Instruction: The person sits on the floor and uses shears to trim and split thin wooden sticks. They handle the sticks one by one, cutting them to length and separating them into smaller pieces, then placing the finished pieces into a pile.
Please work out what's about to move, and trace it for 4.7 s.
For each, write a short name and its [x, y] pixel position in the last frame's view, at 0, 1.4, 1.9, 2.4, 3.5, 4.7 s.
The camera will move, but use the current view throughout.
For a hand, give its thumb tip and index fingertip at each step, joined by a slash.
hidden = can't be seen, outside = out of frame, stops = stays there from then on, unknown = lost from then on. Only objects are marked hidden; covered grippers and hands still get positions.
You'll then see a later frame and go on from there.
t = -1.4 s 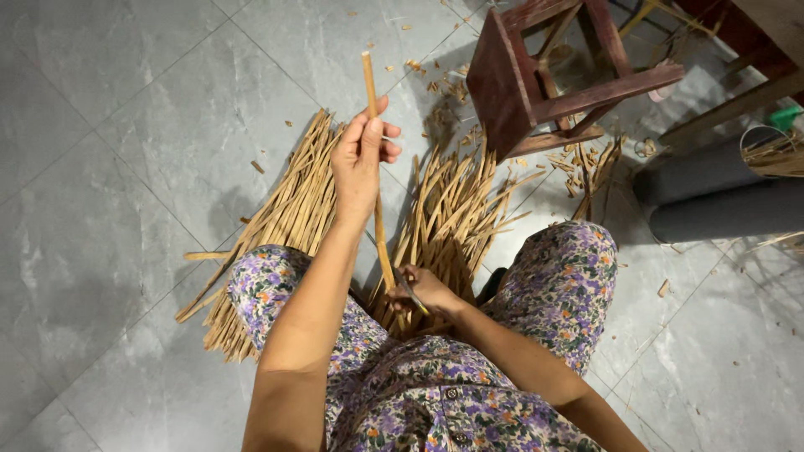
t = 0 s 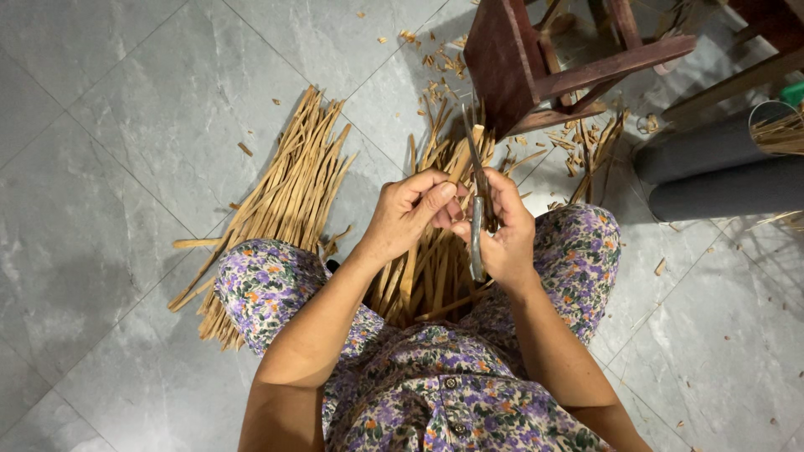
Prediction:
metal shears: [479, 195] [440, 240] [434, 243] [425, 242] [406, 200] [436, 216]
flat tan stick: hidden hidden hidden hidden [334, 175] [386, 162]
left hand: [451, 187]/[462, 194] outside/[373, 445] unknown
right hand: [451, 225]/[478, 171] [441, 232]/[447, 218] [430, 241]/[439, 231] [421, 236]/[431, 223] [402, 195]/[404, 187] [422, 223]/[428, 209]

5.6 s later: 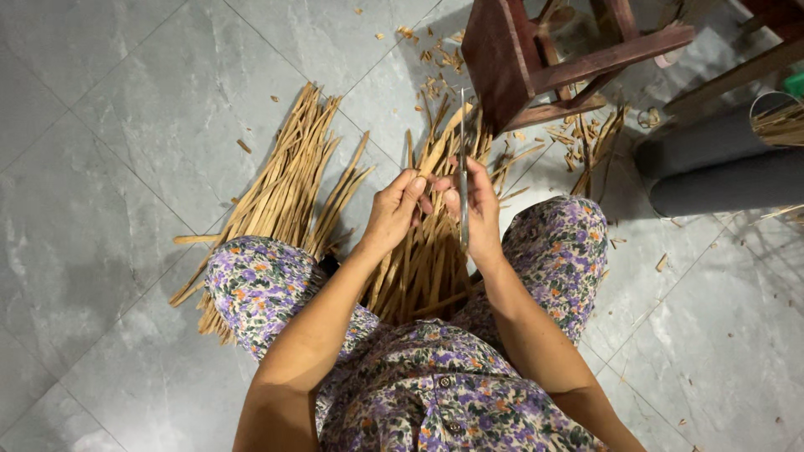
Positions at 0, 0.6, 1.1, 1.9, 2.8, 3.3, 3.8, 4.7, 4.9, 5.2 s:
metal shears: [462, 169] [485, 164] [442, 199] [472, 172] [460, 183] [483, 174] [491, 163] [421, 187] [414, 174] [414, 171]
flat tan stick: [417, 180] [441, 188] [416, 170] [415, 188] [410, 199] [407, 197] [433, 195] hidden hidden hidden
left hand: [422, 179]/[435, 183] [443, 193]/[450, 190] [414, 170]/[425, 160] [428, 182]/[435, 173] [435, 200]/[433, 196] [428, 191]/[429, 186] [448, 203]/[433, 189] [351, 170]/[340, 167] [344, 173]/[330, 172] [345, 172]/[332, 170]
right hand: [447, 192]/[455, 159] [465, 186]/[473, 164] [415, 219]/[434, 188] [441, 199]/[455, 176] [445, 198]/[448, 178] [464, 187]/[461, 178] [468, 176]/[470, 167] [410, 182]/[413, 182] [405, 178]/[408, 171] [404, 174]/[409, 168]

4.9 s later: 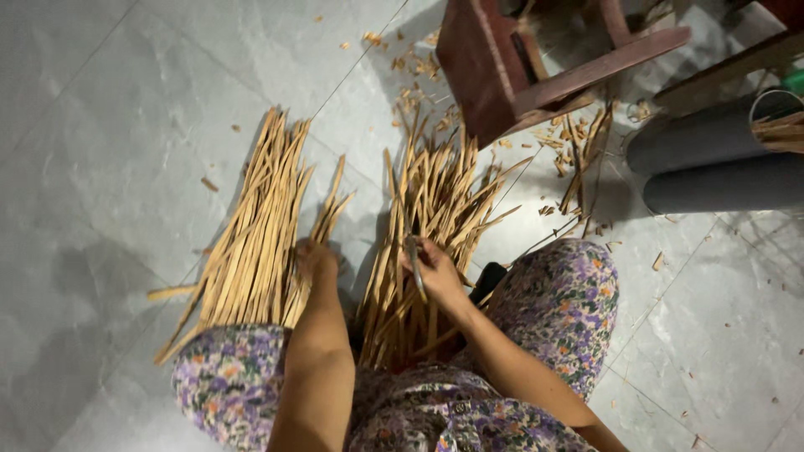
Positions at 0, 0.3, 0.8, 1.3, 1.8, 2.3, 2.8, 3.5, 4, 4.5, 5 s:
metal shears: [412, 251] [412, 247] [431, 275] [461, 290] [471, 289] [497, 278] [525, 281] [504, 293] [516, 291] [518, 288] [519, 285]
pair of broad tan sticks: [318, 239] [329, 248] [320, 219] [326, 181] [385, 213] [398, 232] [419, 234] [412, 237] [419, 237] [419, 235] [376, 195]
left hand: [332, 241]/[316, 238] [333, 241]/[318, 238] [338, 221]/[331, 222] [376, 260]/[378, 237] [418, 286]/[433, 278] [444, 301]/[453, 291] [467, 308]/[475, 294] [458, 299]/[459, 296] [463, 303]/[462, 292] [463, 302]/[462, 297] [424, 273]/[428, 250]
right hand: [404, 259]/[405, 245] [402, 255]/[405, 242] [423, 281]/[422, 268] [450, 310]/[450, 285] [455, 313]/[462, 273] [477, 307]/[486, 265] [498, 311]/[508, 280] [482, 326]/[489, 285] [490, 312]/[493, 288] [492, 305]/[494, 283] [483, 304]/[496, 281]

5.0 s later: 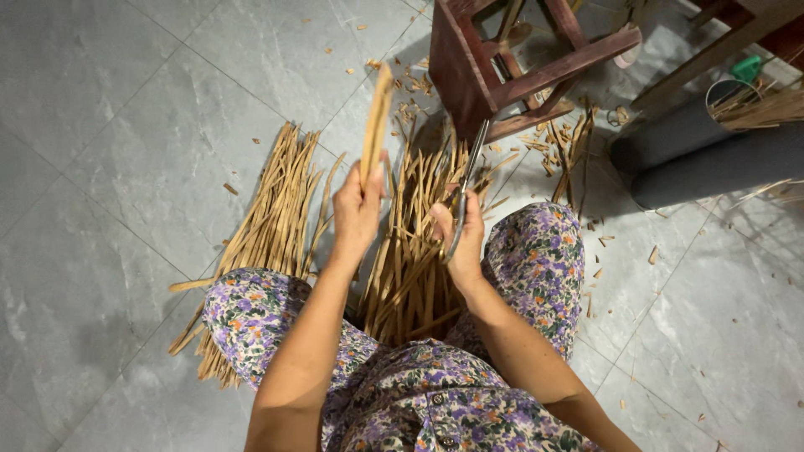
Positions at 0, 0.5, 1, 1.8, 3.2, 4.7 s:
metal shears: [465, 188] [475, 181] [452, 155] [427, 140] [435, 191] [444, 188]
pair of broad tan sticks: [367, 173] [401, 189] [385, 222] hidden hidden hidden
pair of thin curved tan sticks: [319, 223] [319, 223] [319, 223] [323, 210] [390, 215] [393, 201]
left hand: [380, 171]/[384, 156] [413, 184]/[393, 166] [386, 214]/[378, 208] [314, 192]/[312, 194] [388, 186]/[389, 174] [410, 195]/[406, 191]
right hand: [434, 204]/[447, 190] [453, 189]/[457, 177] [432, 161]/[436, 155] [409, 146]/[412, 145] [405, 218]/[416, 196] [425, 209]/[433, 187]

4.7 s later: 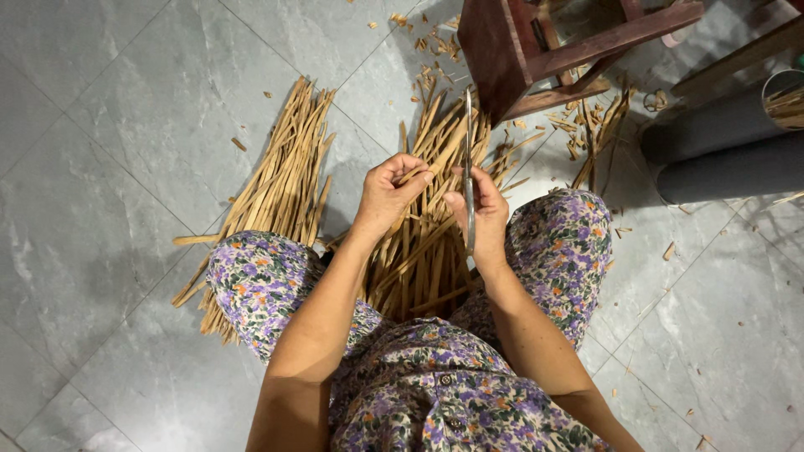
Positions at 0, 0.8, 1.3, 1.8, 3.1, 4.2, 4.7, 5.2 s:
metal shears: [467, 172] [458, 177] [482, 170] [448, 195] [451, 158] [418, 148] [419, 154] [453, 167]
pair of thin curved tan sticks: [408, 178] [410, 184] [423, 187] [415, 150] [377, 201] [390, 165] stops
pair of tan sticks, one wide and one bent: hidden hidden hidden hidden hidden [308, 197] [320, 174] [371, 127]
left hand: [429, 175]/[426, 171] [432, 178]/[430, 173] [437, 181]/[439, 172] [414, 144]/[429, 139] [380, 190]/[350, 175] [308, 188]/[292, 189] [312, 166]/[311, 175] [381, 123]/[381, 125]
right hand: [444, 193]/[455, 170] [434, 200]/[447, 174] [455, 187]/[462, 174] [411, 221]/[433, 174] [433, 169]/[441, 162] [402, 160]/[410, 148] [402, 159]/[411, 150] [432, 172]/[442, 155]

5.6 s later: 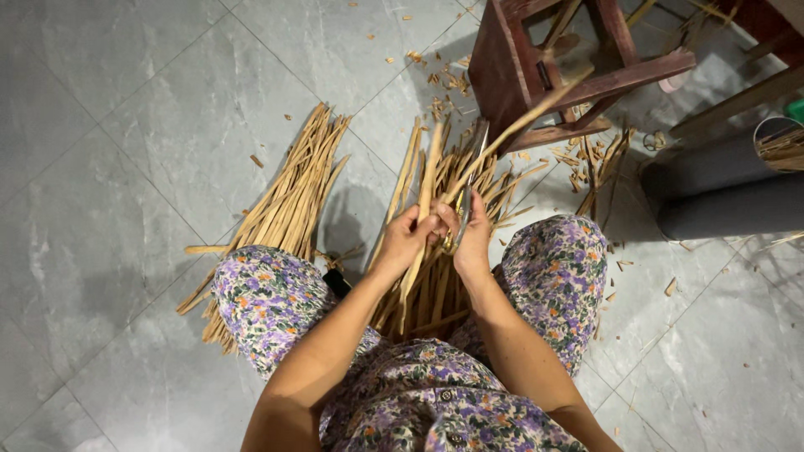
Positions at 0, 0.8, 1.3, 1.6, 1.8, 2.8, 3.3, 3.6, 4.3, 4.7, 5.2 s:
metal shears: [471, 185] [431, 213] [427, 215] [436, 203] [439, 198] [438, 201] [467, 193] [478, 193] [465, 248] [447, 266] [489, 215]
pair of tan sticks, one wide and one bent: [430, 211] [408, 192] [406, 194] [395, 194] [392, 195] [375, 192] [404, 214] [399, 212] [387, 200] [391, 204] [425, 231]
left hand: [433, 217]/[438, 212] [416, 196]/[413, 190] [423, 201]/[414, 198] [410, 197]/[403, 204] [407, 196]/[405, 195] [389, 182]/[390, 182] [423, 212]/[424, 212] [416, 206]/[417, 206] [401, 192]/[406, 193] [406, 197]/[409, 197] [443, 244]/[445, 237]
right hand: [440, 203]/[452, 185] [416, 228]/[425, 201] [410, 231]/[418, 207] [417, 227]/[425, 203] [419, 226]/[427, 202] [422, 216]/[432, 194] [450, 214]/[453, 190] [459, 207]/[460, 194] [440, 258]/[458, 239] [435, 285]/[443, 265] [467, 227]/[480, 211]

